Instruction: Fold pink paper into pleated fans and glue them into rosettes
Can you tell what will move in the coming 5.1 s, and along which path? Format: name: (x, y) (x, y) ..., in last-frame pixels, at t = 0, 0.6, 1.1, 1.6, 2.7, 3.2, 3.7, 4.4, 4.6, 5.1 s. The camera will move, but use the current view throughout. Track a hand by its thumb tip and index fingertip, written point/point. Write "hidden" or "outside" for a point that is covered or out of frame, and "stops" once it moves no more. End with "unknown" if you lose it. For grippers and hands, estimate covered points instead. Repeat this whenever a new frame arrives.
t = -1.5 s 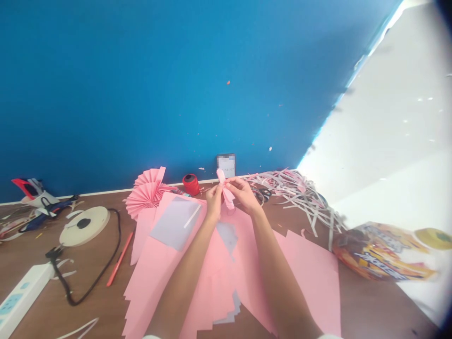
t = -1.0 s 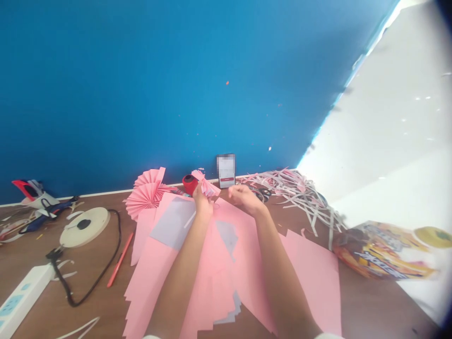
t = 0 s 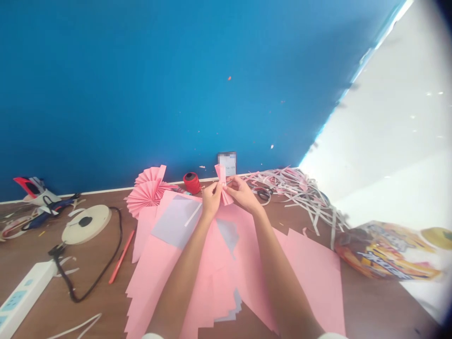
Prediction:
small pink pleated paper fan: (223, 185) (222, 184) (218, 184) (221, 188) (221, 190) (221, 190) (220, 191) (225, 194) (226, 192) (225, 205)
left hand: (222, 183)/(223, 191) (225, 184)/(222, 177) (217, 183)/(220, 183) (226, 188)/(225, 184) (218, 184)/(224, 187) (218, 184)/(225, 186) (215, 184)/(221, 185) (214, 189)/(218, 192) (213, 185)/(217, 189) (227, 189)/(227, 197)
right hand: (225, 187)/(226, 183) (228, 189)/(224, 185) (223, 186)/(225, 189) (238, 176)/(236, 179) (243, 174)/(244, 177) (242, 171)/(243, 175) (253, 168)/(254, 173) (261, 173)/(264, 178) (257, 176)/(259, 180) (258, 167)/(261, 172)

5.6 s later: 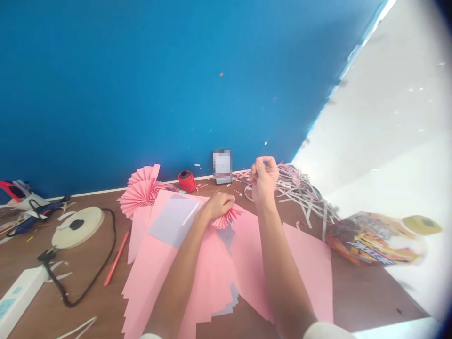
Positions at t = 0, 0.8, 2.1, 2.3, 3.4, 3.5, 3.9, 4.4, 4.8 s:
small pink pleated paper fan: (225, 214) (222, 201) (218, 198) (219, 198) (221, 200) (221, 200) (221, 200) (222, 202) (225, 203)
left hand: (234, 201)/(230, 210) (221, 186)/(222, 194) (218, 188)/(221, 192) (220, 190)/(221, 192) (219, 194)/(221, 191) (219, 193)/(220, 190) (221, 194)/(220, 190) stops
right hand: (261, 156)/(261, 163) (224, 184)/(226, 187) (226, 196)/(228, 202) (229, 195)/(232, 201) (229, 194)/(225, 197) (227, 194)/(223, 196) (225, 193)/(222, 194) (222, 195)/(224, 197) (223, 195)/(226, 198)

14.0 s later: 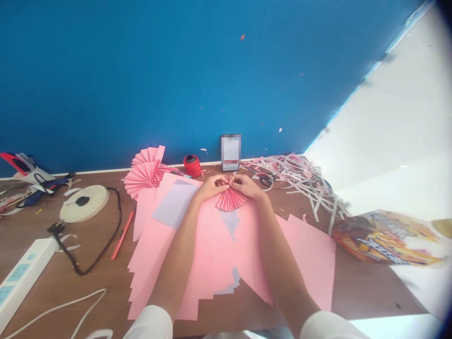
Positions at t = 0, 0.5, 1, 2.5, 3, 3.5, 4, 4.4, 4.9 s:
left hand: (229, 187)/(227, 185) (227, 187)/(225, 186) (227, 187)/(227, 185) (228, 187)/(227, 182) (227, 186)/(226, 186) (221, 180)/(221, 180) (227, 176)/(225, 176) (223, 173)/(220, 170) (227, 178)/(224, 171)
right hand: (229, 184)/(230, 186) (229, 186)/(231, 187) (230, 185)/(231, 186) (228, 185)/(230, 186) (229, 183)/(231, 184) (234, 179)/(234, 174) (234, 178)/(233, 174) (241, 170)/(241, 166) (234, 178)/(234, 178)

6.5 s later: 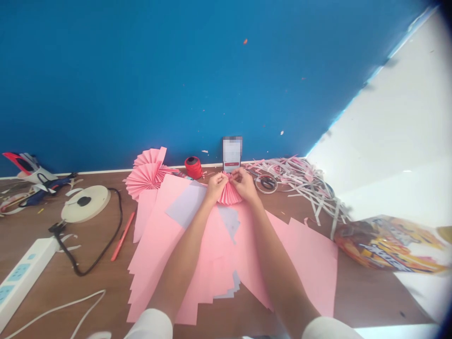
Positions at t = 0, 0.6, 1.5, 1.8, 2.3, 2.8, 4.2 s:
small pink pleated paper fan: (229, 189) (226, 187) (230, 188) (227, 186) (215, 189) (210, 186) (234, 186)
left hand: (227, 179)/(227, 182) (223, 175)/(222, 180) (233, 179)/(219, 168) (232, 184)/(224, 175) (222, 190)/(229, 188) (214, 175)/(220, 175) (236, 194)/(243, 183)
right hand: (231, 180)/(232, 175) (231, 178)/(231, 174) (235, 172)/(235, 173) (235, 173)/(234, 173) (246, 167)/(245, 167) (281, 167)/(281, 167) (237, 175)/(238, 165)

